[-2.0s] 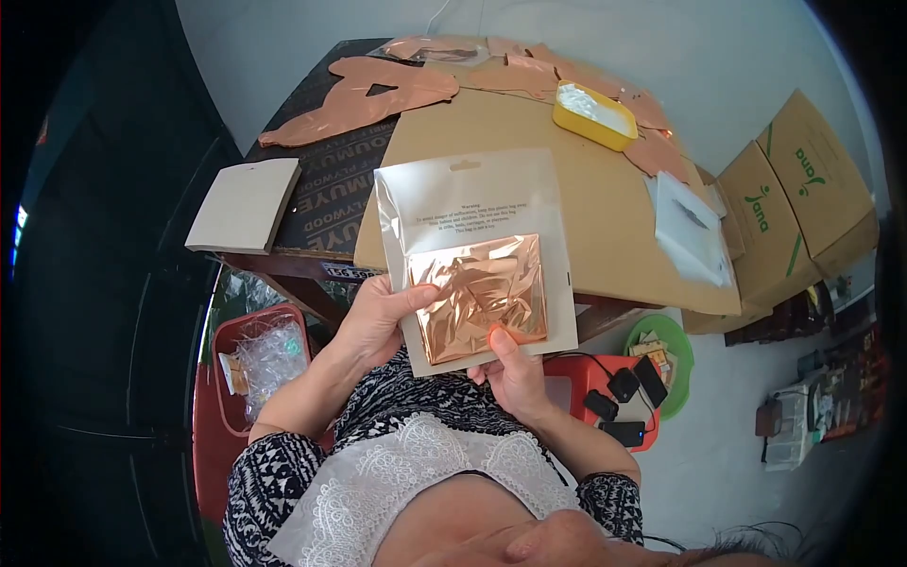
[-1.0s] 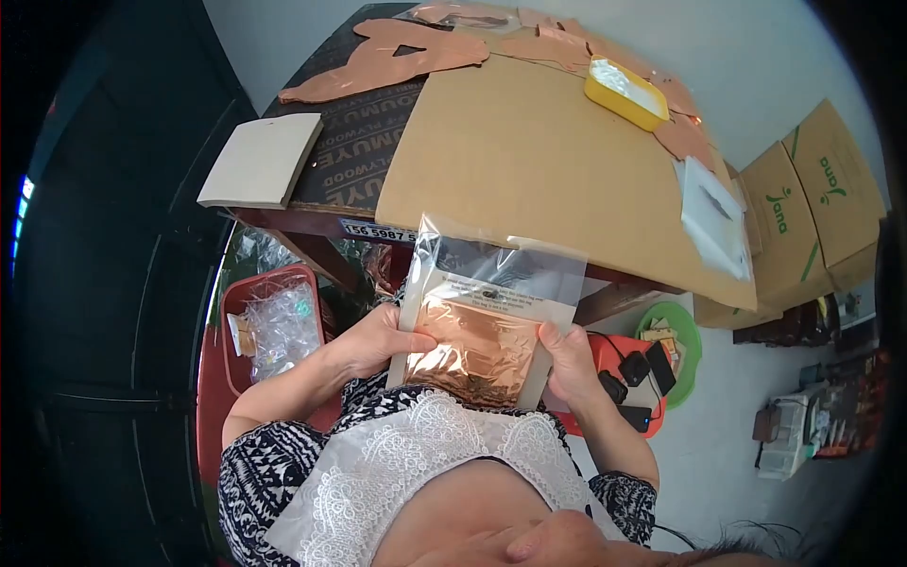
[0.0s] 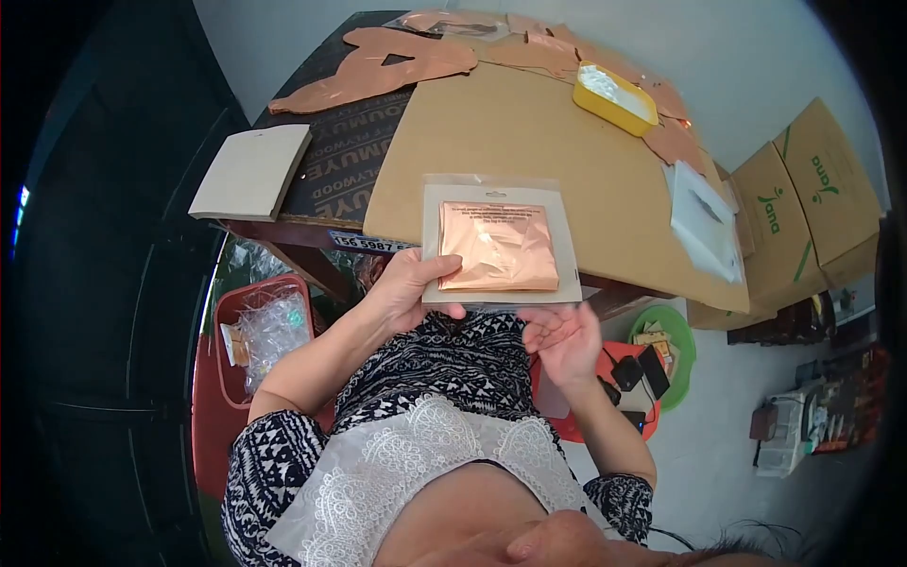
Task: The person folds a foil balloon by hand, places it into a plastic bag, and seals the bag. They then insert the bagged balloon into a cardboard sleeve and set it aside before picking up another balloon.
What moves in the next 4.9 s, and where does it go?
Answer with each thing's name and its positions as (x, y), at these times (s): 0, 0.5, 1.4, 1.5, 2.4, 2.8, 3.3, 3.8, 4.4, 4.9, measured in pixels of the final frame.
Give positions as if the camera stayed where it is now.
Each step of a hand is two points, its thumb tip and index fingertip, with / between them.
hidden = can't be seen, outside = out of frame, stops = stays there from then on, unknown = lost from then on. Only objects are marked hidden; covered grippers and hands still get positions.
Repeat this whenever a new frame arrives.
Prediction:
clear bag with folded rose-gold balloon and card: (497, 244) (499, 243) (492, 238) (492, 239) (502, 250) (503, 250) (500, 252) (508, 254) (517, 225) (532, 208)
left hand: (458, 256)/(468, 257) (428, 280)/(408, 285) (511, 305)/(536, 254) (511, 304)/(536, 254) (531, 304)/(555, 257) (523, 315)/(557, 261) (519, 305)/(555, 255) (511, 304)/(528, 229) (468, 265)/(476, 194) (473, 236)/(467, 177)
right hand: (581, 300)/(537, 300) (533, 302)/(507, 309) (516, 308)/(494, 318) (516, 308)/(494, 320) (516, 323)/(500, 340) (519, 324)/(497, 330) (520, 325)/(499, 338) (544, 315)/(521, 325) (534, 278)/(510, 288) (552, 270)/(529, 284)

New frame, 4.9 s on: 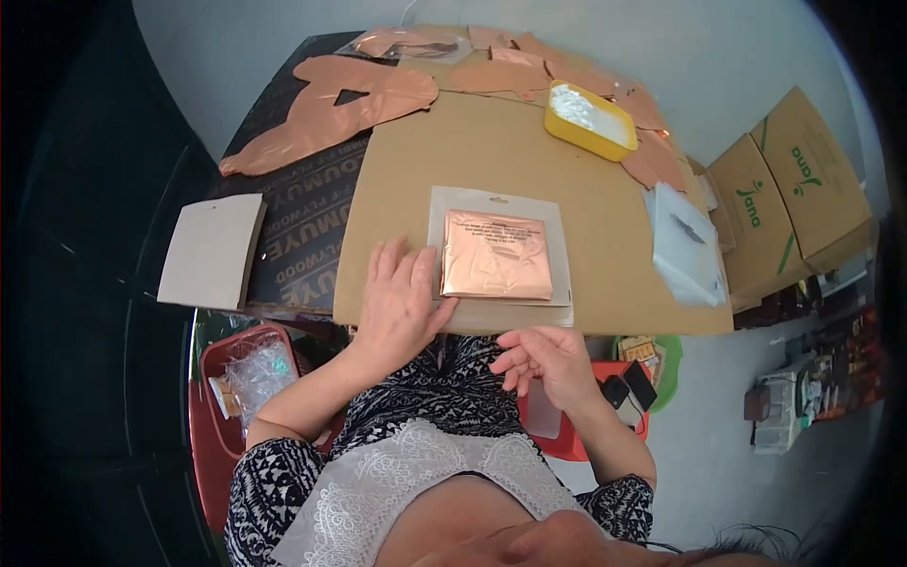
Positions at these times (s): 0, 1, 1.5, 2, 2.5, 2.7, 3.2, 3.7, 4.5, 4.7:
clear bag with folded rose-gold balloon and card: (499, 258) (499, 258) (499, 258) (499, 258) (499, 258) (499, 258) (505, 257) (488, 268) (486, 300) (491, 299)
thin translucent straw: hidden hidden hidden hidden (602, 285) (589, 333) (581, 313) (577, 293) hidden hidden
left hand: (446, 298)/(435, 246) (443, 305)/(433, 262) (430, 299)/(429, 267) (433, 299)/(431, 267) (453, 337)/(463, 308) (461, 325)/(471, 298) (511, 265)/(521, 207) (506, 290)/(491, 232) (551, 262)/(543, 249) (533, 236)/(527, 231)
right hand: (524, 330)/(503, 342) (625, 136)/(621, 133) (614, 119)/(612, 119) (637, 124)/(639, 124) (625, 312)/(632, 321) (606, 356)/(613, 364) (583, 326)/(590, 337) (575, 311)/(587, 328) (548, 345)/(540, 353) (572, 310)/(564, 317)

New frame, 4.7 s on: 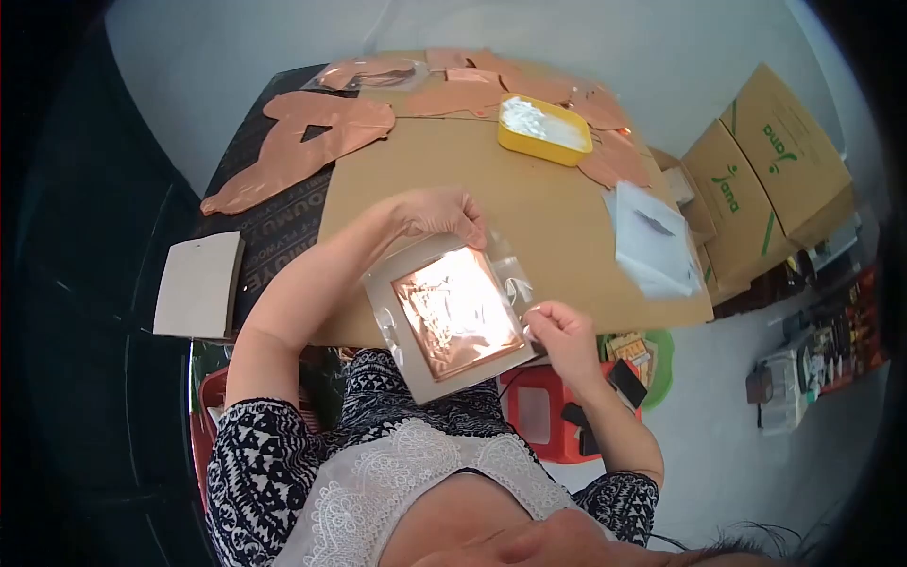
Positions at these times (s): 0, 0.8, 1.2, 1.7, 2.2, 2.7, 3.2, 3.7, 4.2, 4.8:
clear bag with folded rose-gold balloon and card: (453, 312) (447, 322) (452, 329) (458, 334) (450, 334) (452, 339) (448, 338) (450, 339) (450, 337) (421, 339)
clear adhesive backing strip: hidden hidden hidden hidden hidden hidden hidden hidden (495, 260) (531, 266)
left hand: (484, 250)/(479, 245) (458, 256)/(462, 247) (476, 266)/(477, 258) (485, 280)/(486, 273) (468, 274)/(471, 265) (475, 287)/(479, 276) (470, 283)/(473, 271) (475, 287)/(475, 276) (448, 277)/(454, 265) (360, 270)/(361, 265)
right hand: (529, 316)/(523, 323) (465, 239)/(466, 232) (480, 248)/(485, 251) (495, 248)/(501, 250) (480, 263)/(483, 258) (486, 256)/(490, 257) (477, 261)/(478, 253) (481, 260)/(483, 262) (515, 238)/(516, 242) (562, 249)/(537, 252)

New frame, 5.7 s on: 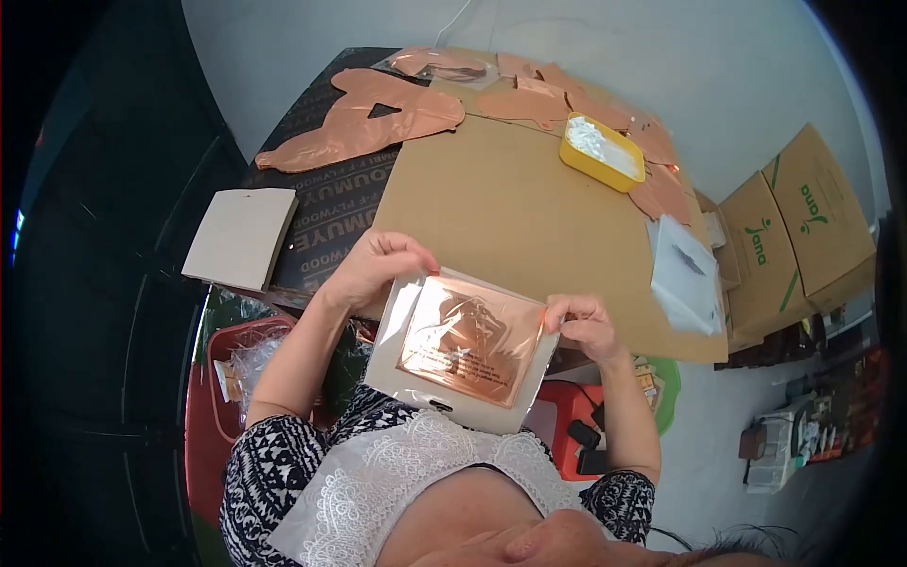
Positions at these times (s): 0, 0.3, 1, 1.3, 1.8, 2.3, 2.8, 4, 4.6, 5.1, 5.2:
clear bag with folded rose-gold balloon and card: (463, 346) (468, 348) (462, 350) (523, 324) (752, 402) (652, 385) hidden hidden hidden hidden hidden
left hand: (420, 267)/(433, 262) (426, 282)/(442, 253) (425, 276)/(443, 240) (445, 256)/(468, 215) (417, 235)/(435, 235) (416, 235)/(433, 237) (532, 339)/(552, 309) (243, 345)/(232, 337) (187, 324)/(183, 332) (297, 155)/(296, 150) (343, 152)/(342, 149)
right hand: (561, 330)/(553, 332) (579, 328)/(567, 336) (543, 330)/(554, 345) (627, 335)/(624, 342) (744, 441)/(739, 441) (707, 411)/(703, 407) (659, 332)/(629, 317) (493, 234)/(486, 245) stops

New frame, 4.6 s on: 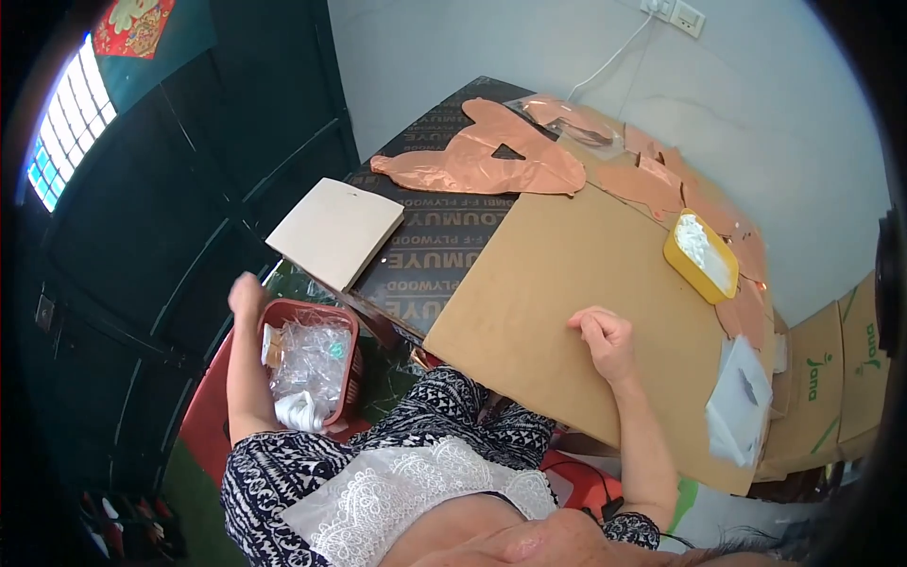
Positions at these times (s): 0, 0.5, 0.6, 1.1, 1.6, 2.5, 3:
rose-gold letter A foil balloon: (480, 159) (480, 159) (480, 159) (479, 158) (479, 159) (480, 88) (434, 36)
left hand: (260, 283)/(252, 288) (424, 175)/(424, 170) (468, 188)/(468, 183) (544, 186)/(536, 186) (546, 182)/(537, 183) (487, 38)/(483, 36) outside

